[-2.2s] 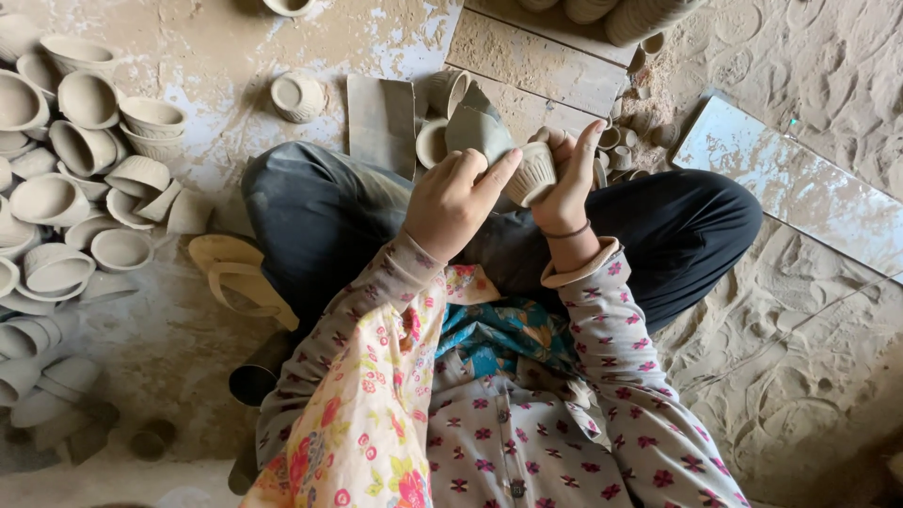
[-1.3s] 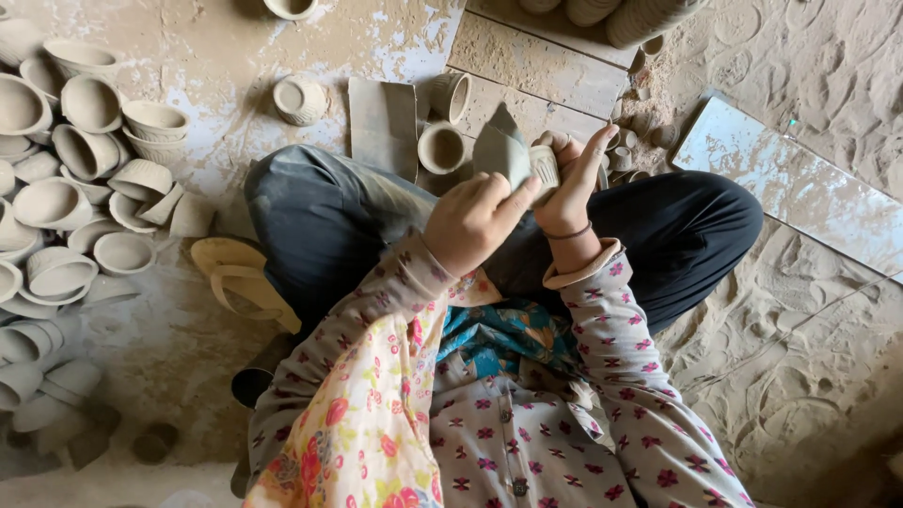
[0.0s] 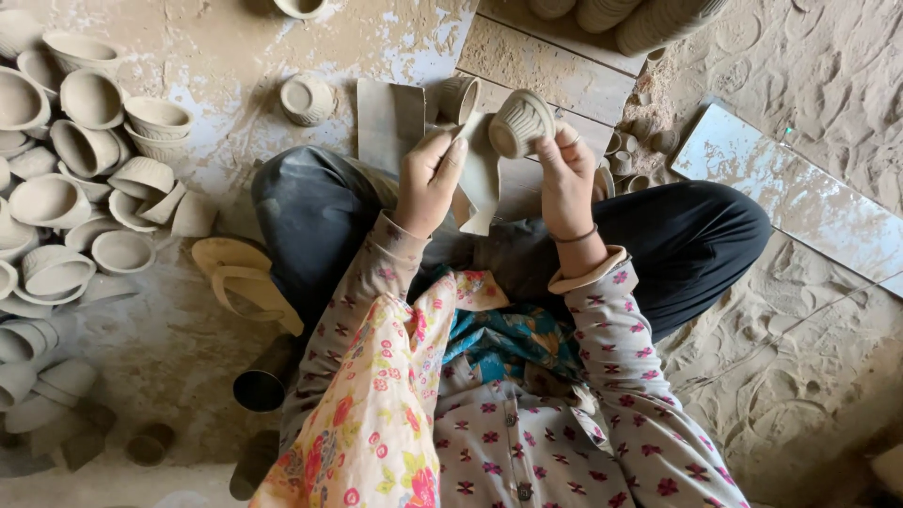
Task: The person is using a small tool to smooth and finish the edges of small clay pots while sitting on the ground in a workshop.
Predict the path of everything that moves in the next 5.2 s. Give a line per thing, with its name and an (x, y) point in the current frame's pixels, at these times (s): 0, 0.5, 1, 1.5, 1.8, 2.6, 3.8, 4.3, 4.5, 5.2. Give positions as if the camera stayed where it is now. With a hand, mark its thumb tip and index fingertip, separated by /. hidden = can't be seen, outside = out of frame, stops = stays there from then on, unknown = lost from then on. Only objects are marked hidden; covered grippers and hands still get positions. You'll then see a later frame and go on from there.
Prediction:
small ribbed clay cup: (521, 124) (503, 142) (536, 163) (549, 157) (535, 140) (511, 151) (522, 143) (517, 146) (526, 144) (510, 142)
torn piece of sandpaper: (477, 172) (480, 197) (480, 154) (507, 145) (500, 140) (470, 127) (470, 137) (484, 113) (473, 137) (484, 141)
left hand: (461, 141)/(465, 143) (464, 146)/(475, 139) (464, 141)/(464, 152) (500, 173)/(520, 142) (507, 174)/(520, 141) (496, 166)/(499, 131) (503, 168)/(510, 138) (499, 157)/(505, 120) (505, 166)/(513, 131) (521, 171)/(528, 140)
right hand: (544, 137)/(532, 127) (498, 185)/(500, 131) (595, 127)/(549, 132) (605, 119)/(556, 127) (583, 124)/(542, 115) (504, 178)/(503, 161) (512, 167)/(507, 150) (510, 166)/(505, 149) (515, 163)/(509, 146) (516, 164)/(514, 159)

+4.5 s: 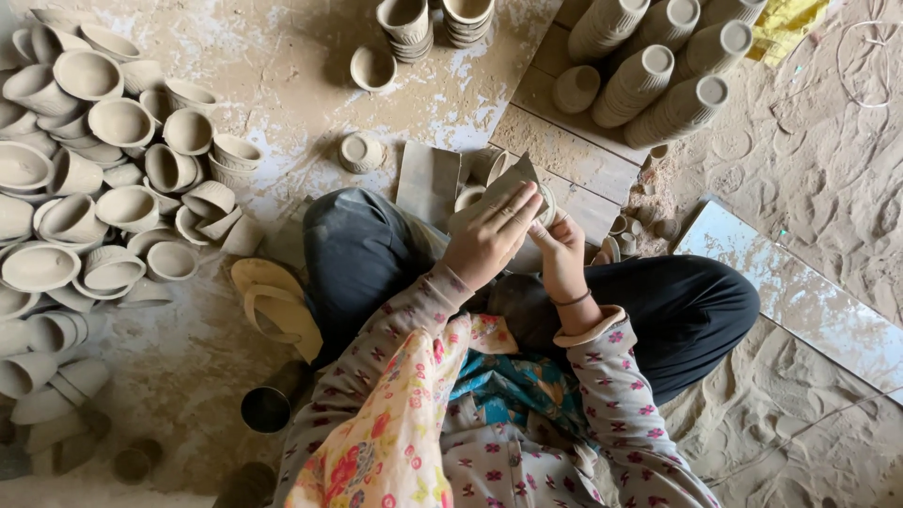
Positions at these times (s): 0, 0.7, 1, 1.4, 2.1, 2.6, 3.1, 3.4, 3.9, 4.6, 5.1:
small ribbed clay cup: (543, 206) (530, 202) (524, 201) (516, 198) (522, 202) (526, 204) (524, 201) (523, 199) (527, 202) (519, 199) (520, 197)
torn piece of sandpaper: (501, 190) (509, 196) (513, 195) (494, 206) (515, 188) (491, 191) (510, 194) (496, 211) (516, 177) (493, 204) (517, 191)
left hand: (525, 217)/(536, 188) (538, 225)/(547, 199) (546, 219)/(553, 194) (497, 186)/(507, 177) (532, 208)/(539, 185) (513, 194)/(514, 170) (538, 213)/(546, 186) (505, 183)/(518, 180) (509, 192)/(516, 169) (499, 187)/(509, 179) (535, 220)/(542, 196)
right hand: (532, 221)/(528, 206) (532, 226)/(531, 222) (530, 230)/(526, 231) (514, 228)/(514, 208) (526, 227)/(521, 218) (523, 219)/(516, 206) (537, 223)/(535, 210) (529, 227)/(530, 199) (524, 220)/(518, 206) (522, 228)/(523, 197) (532, 228)/(528, 219)

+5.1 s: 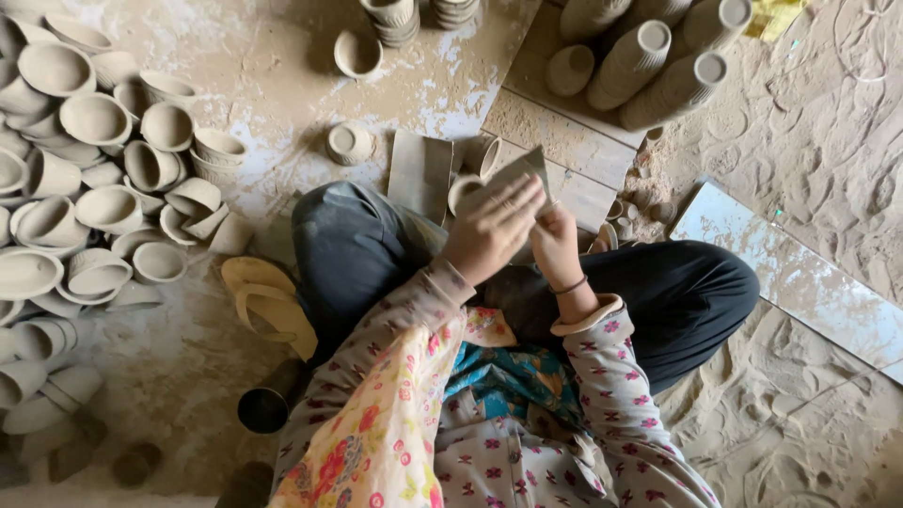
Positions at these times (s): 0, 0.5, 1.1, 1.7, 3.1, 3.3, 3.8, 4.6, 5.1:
small ribbed clay cup: (514, 186) (514, 184) (568, 198) (553, 228) (548, 215) (552, 215) (552, 204) (556, 230) (557, 206)
torn piece of sandpaper: (511, 179) (487, 213) (497, 183) (527, 184) (529, 213) (535, 212) (537, 203) (511, 161) (552, 198)
left hand: (530, 208)/(536, 184) (485, 174)/(504, 173) (500, 193)/(509, 173) (547, 220)/(559, 192) (534, 250)/(530, 249) (536, 250)/(536, 244) (541, 243)/(544, 238) (512, 202)/(531, 162) (543, 230)/(576, 218)
right hand: (526, 216)/(523, 207) (528, 208)/(524, 191) (598, 194)/(560, 167) (570, 194)/(543, 190) (578, 193)/(557, 202) (581, 198)/(563, 194) (569, 195)/(574, 182) (564, 195)/(536, 214) (547, 214)/(534, 216)

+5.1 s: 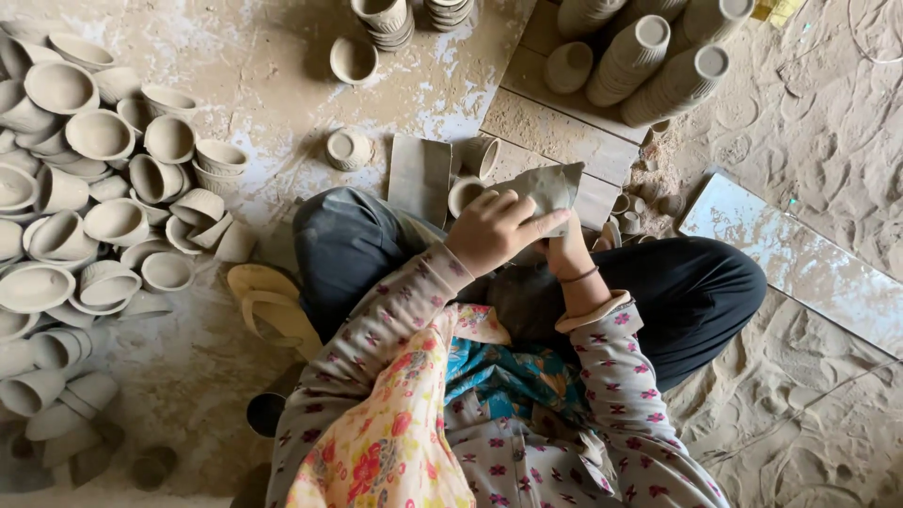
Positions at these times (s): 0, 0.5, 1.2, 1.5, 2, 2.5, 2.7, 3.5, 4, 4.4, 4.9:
small ribbed clay cup: (550, 198) (550, 173) (568, 49) (562, 55) (559, 62) (581, 56) stops
small ribbed clay cup: (481, 155) (481, 155) (481, 155) (481, 155) (481, 155) (486, 157) (494, 157) (591, 205) hidden hidden hidden
torn piece of sandpaper: (543, 190) (443, 169) (436, 148) (436, 146) (437, 147) (429, 159) (433, 161) (439, 131) (570, 177) (576, 200) (549, 208)
left hand: (536, 223)/(568, 209) (438, 145)/(449, 115) (425, 135)/(435, 111) (426, 132)/(439, 108) (422, 137)/(432, 113) (406, 153)/(409, 129) (413, 154)/(416, 134) (420, 144)/(433, 155) (523, 211)/(557, 161) (575, 260)/(566, 195) (569, 244)/(555, 176)
right hand: (543, 208)/(531, 210) (580, 163)/(551, 160) (581, 59)/(573, 31) (577, 62)/(568, 33) (566, 71)/(569, 27) (480, 176)/(509, 127) (491, 162)/(514, 130) (640, 164)/(573, 135) (624, 153)/(563, 146) (611, 155)/(564, 156) (564, 202)/(535, 171)

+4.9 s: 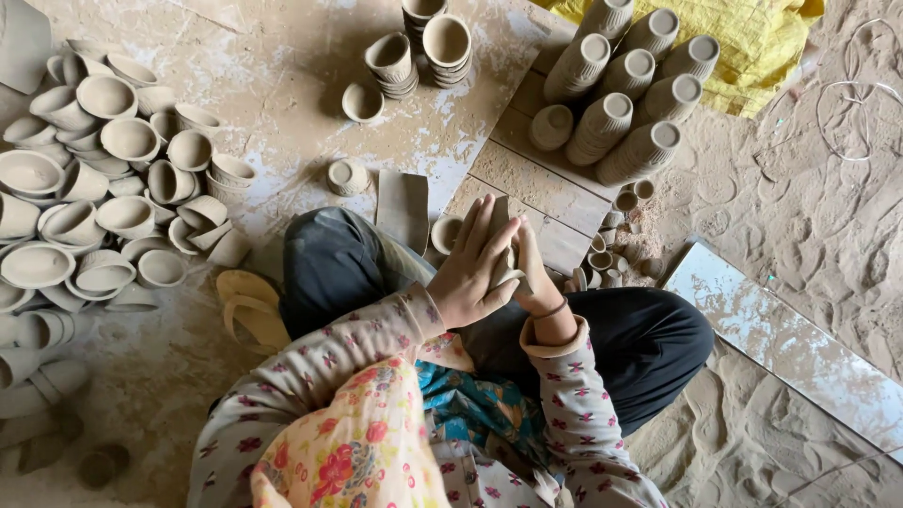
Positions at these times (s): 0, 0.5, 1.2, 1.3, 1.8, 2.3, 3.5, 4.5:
torn piece of sandpaper: (499, 243) (492, 250) (493, 251) (488, 252) (509, 255) (496, 263) (492, 260) (494, 254)
left hand: (516, 277)/(506, 215) (490, 249)/(498, 222) (485, 247)/(492, 219) (475, 241)/(484, 216) (499, 302)/(525, 270) (494, 264)/(496, 227) (500, 259)/(508, 229) (489, 247)/(492, 219)
right hand: (517, 241)/(497, 215) (497, 248)/(496, 237) (492, 247)/(496, 250) (502, 242)/(500, 249) (480, 276)/(477, 254) (488, 264)/(489, 245) (501, 249)/(495, 248) (493, 258)/(501, 237)

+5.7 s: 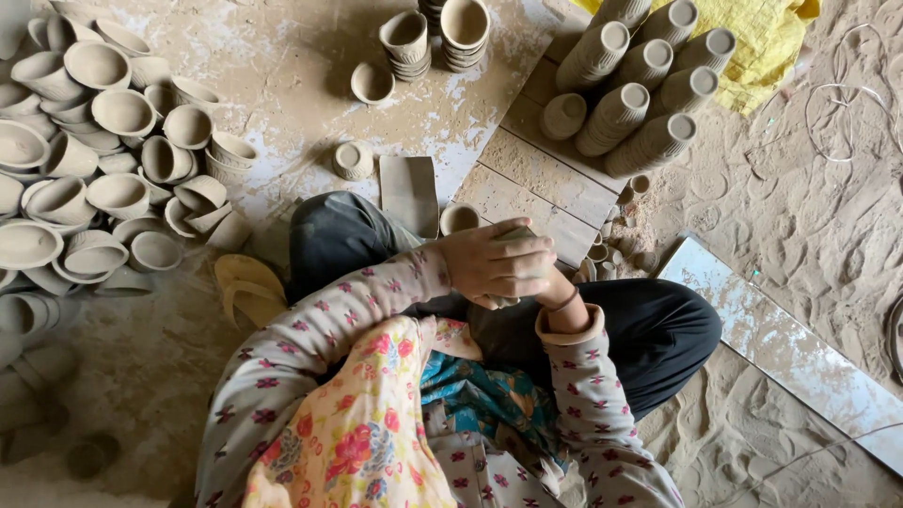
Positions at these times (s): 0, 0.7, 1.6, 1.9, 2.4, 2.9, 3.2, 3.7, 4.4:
torn piece of sandpaper: (516, 237) (515, 234) (507, 234) (504, 234) (501, 236) (505, 234) (509, 233) (505, 242) (489, 250)
left hand: (516, 302)/(546, 273) (512, 282)/(539, 254) (522, 290)/(539, 256) (503, 228)/(506, 195) (497, 229)/(506, 202) (526, 283)/(547, 261) (508, 228)/(510, 194) (527, 247)/(535, 220) (531, 252)/(540, 216)
right hand: (504, 263)/(494, 248) (496, 265)/(487, 246) (492, 259)/(493, 248) (518, 236)/(520, 230) (522, 227)/(514, 231) (502, 268)/(499, 254) (519, 229)/(523, 229) (520, 236)/(512, 244) (518, 243)/(530, 223)

